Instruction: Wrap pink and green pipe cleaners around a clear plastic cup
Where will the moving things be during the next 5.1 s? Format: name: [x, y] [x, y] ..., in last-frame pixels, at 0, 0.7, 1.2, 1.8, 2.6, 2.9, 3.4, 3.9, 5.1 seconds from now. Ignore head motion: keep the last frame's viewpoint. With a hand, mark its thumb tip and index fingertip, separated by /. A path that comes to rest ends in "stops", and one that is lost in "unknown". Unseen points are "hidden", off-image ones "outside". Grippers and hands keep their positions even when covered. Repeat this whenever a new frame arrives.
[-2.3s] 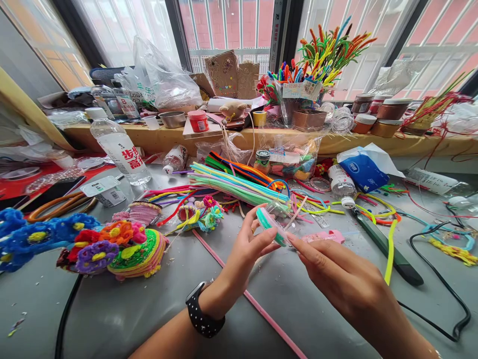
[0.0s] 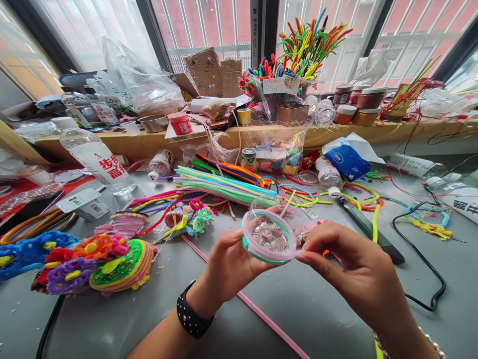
clear plastic cup wrapped with pink and green pipe cleaners: [270, 233] [268, 240] [269, 247] [270, 249] [275, 232] [272, 231] [271, 231] [271, 235] [273, 238]
left hand: [244, 228]/[270, 205] [242, 229]/[283, 214] [239, 238]/[289, 223] [242, 233]/[292, 220] [250, 215]/[285, 219] [268, 248]/[281, 218] [266, 244]/[280, 221] [263, 249]/[280, 213] [259, 253]/[285, 227]
right hand: [299, 255]/[310, 260] [302, 256]/[308, 257] [302, 262]/[315, 247] [301, 264]/[310, 222] [299, 244]/[297, 222] [294, 244]/[293, 222] [293, 247]/[291, 225] [299, 258]/[295, 231] [299, 258]/[298, 235]

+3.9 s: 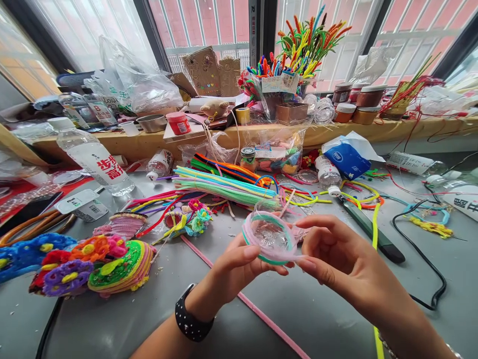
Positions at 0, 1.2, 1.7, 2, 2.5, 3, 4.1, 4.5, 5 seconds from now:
clear plastic cup wrapped with pink and green pipe cleaners: [270, 235] [272, 239] [274, 242] [279, 250] [280, 251] stops
left hand: [261, 250]/[279, 213] [258, 254]/[284, 227] [261, 243]/[293, 239] [263, 247]/[296, 248] [263, 245]/[294, 251] [262, 248]/[295, 260] [262, 247]/[296, 254] [262, 247]/[297, 259] [261, 242]/[299, 259]
right hand: [298, 259]/[294, 231] [298, 258]/[297, 235] [298, 262]/[297, 253] [299, 276]/[292, 276] [297, 275]/[294, 277] [298, 282]/[294, 284] stops

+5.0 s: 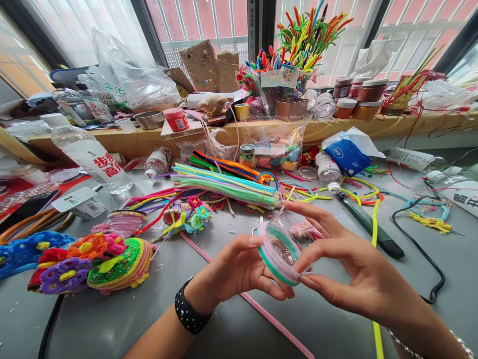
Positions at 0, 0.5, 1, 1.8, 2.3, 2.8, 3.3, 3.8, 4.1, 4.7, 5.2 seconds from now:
clear plastic cup wrapped with pink and green pipe cleaners: [281, 251] [281, 250] [283, 243] [279, 235] [280, 235] [280, 234] [280, 220] [256, 214] [232, 198] [203, 183] [211, 185]
long pink pipe cleaner: [246, 296] [246, 296] [246, 296] [246, 296] [246, 296] [246, 296] [246, 296] [246, 296] [246, 296] [246, 296] [238, 307]
left hand: [261, 239]/[299, 256] [262, 238]/[299, 253] [261, 232]/[297, 242] [290, 265]/[271, 208] [290, 265]/[266, 209] [278, 254]/[275, 212] [259, 223]/[260, 200] [251, 219]/[253, 198] [212, 195]/[246, 195] [192, 189]/[206, 177] [192, 190]/[221, 188]
right hand: [302, 277]/[294, 280] [301, 277]/[296, 281] [304, 262]/[298, 270] [288, 263]/[288, 259] [286, 266]/[288, 261] [296, 259]/[282, 252] [298, 241]/[283, 243] [316, 219]/[303, 215] [285, 249]/[290, 262] [267, 303]/[270, 297] [305, 310]/[296, 309]

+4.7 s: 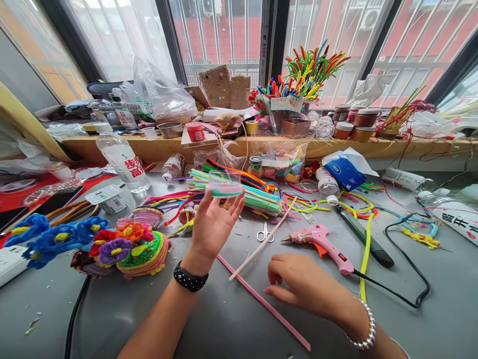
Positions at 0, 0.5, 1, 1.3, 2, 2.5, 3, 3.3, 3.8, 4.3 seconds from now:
clear plastic cup wrapped with pink and green pipe cleaners: [225, 185] [230, 187] [228, 193] [235, 202] [242, 204] [245, 212] [231, 196] [225, 190] [230, 192] [236, 193]
long pink pipe cleaner: [250, 289] [244, 298] [256, 261] [257, 259] [249, 272] [243, 297] [253, 255] [248, 227] [230, 302] [255, 250]
translucent white glue stick: [266, 240] [266, 240] [266, 240] [266, 240] [266, 240] [266, 240] [271, 232] [262, 219] [258, 263] [258, 263]
left hand: [217, 189]/[227, 181] [215, 191]/[237, 191] [216, 189]/[231, 188] [242, 204]/[243, 201] [235, 204]/[261, 204] [237, 219]/[259, 201] [235, 203]/[236, 183] [223, 196]/[224, 176] [221, 192]/[233, 180] [226, 191]/[238, 184]
right hand: [271, 293]/[274, 288] [304, 300]/[296, 301] [285, 270]/[288, 280] [290, 272]/[288, 278] [283, 283]/[276, 287] [282, 291]/[289, 304] [291, 249]/[293, 264] [282, 242]/[273, 245] [273, 294]/[259, 301] [281, 259]/[276, 273]

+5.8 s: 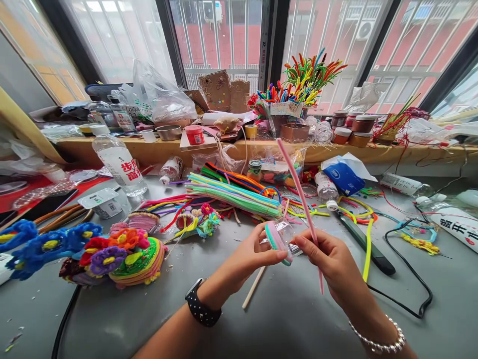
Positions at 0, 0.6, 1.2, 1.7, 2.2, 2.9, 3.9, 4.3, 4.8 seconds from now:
long pink pipe cleaner: [305, 212] [316, 226] [316, 224] [322, 222] [322, 223] [318, 214] stops
left hand: [287, 250]/[284, 227] [293, 261]/[281, 217] [291, 271]/[287, 218] [291, 275]/[290, 219] [293, 278]/[291, 222] [285, 248]/[282, 218] [288, 254]/[283, 220] stops
right hand: [294, 237]/[296, 252] [303, 228]/[305, 246] [299, 236]/[316, 258] [298, 242]/[310, 260] [299, 245]/[314, 262] [292, 247]/[295, 264] [289, 250]/[291, 265] [289, 250]/[286, 263] [292, 250]/[286, 265]

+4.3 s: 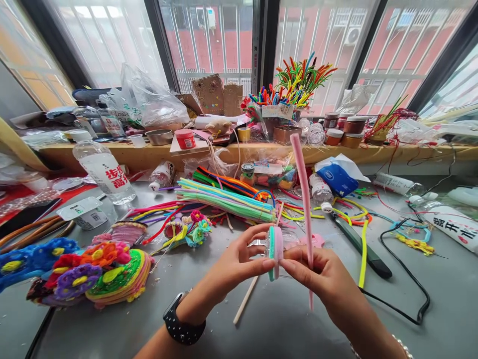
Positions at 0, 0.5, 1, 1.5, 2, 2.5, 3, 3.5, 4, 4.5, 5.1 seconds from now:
clear plastic cup wrapped with pink and green pipe cleaners: [275, 252] [275, 252] [273, 253] [271, 257] [275, 253] [271, 259] [268, 250] [250, 226] [244, 223] [243, 222] [241, 221]
long pink pipe cleaner: [308, 221] [307, 221] [301, 222] [299, 227] [306, 222] [285, 233] [295, 222] [319, 211] [313, 221] [297, 240] [293, 238]
left hand: [275, 266]/[274, 230] [275, 267]/[273, 228] [273, 274]/[273, 231] [273, 269]/[273, 228] [255, 235]/[255, 221] [274, 263]/[275, 238] [269, 257]/[271, 232] [245, 228]/[251, 210] [240, 225]/[243, 205] [238, 224]/[239, 205] [236, 223]/[236, 204]
right hand: [279, 262]/[276, 276] [281, 262]/[277, 277] [277, 266]/[278, 282] [276, 263]/[277, 279] [280, 258]/[279, 273] [275, 266]/[273, 278] [291, 251]/[279, 254] [323, 229]/[311, 224] [325, 240]/[313, 232] [316, 246]/[302, 236] [305, 247]/[299, 245]

